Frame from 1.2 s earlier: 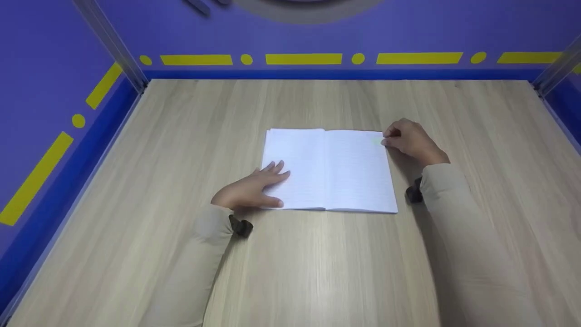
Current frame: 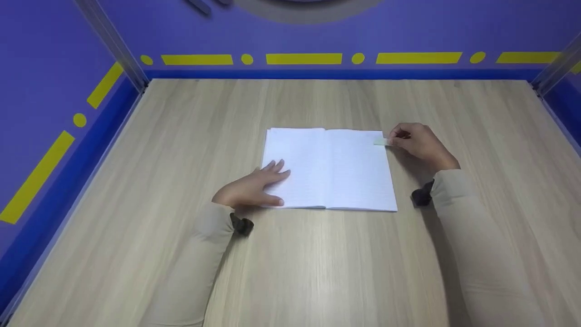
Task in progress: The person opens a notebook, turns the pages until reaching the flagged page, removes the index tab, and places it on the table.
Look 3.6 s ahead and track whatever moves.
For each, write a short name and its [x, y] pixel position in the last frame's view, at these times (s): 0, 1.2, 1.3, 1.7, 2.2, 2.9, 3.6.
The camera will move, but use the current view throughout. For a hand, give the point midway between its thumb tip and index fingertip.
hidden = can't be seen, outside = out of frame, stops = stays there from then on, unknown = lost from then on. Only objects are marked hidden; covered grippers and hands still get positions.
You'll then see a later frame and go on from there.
pale green index tab: [383, 142] [397, 152] [398, 152] [402, 154] [406, 154] [403, 154] [400, 155]
right hand: [393, 145] [404, 152] [405, 152] [409, 154] [413, 155] [405, 156] [404, 157]

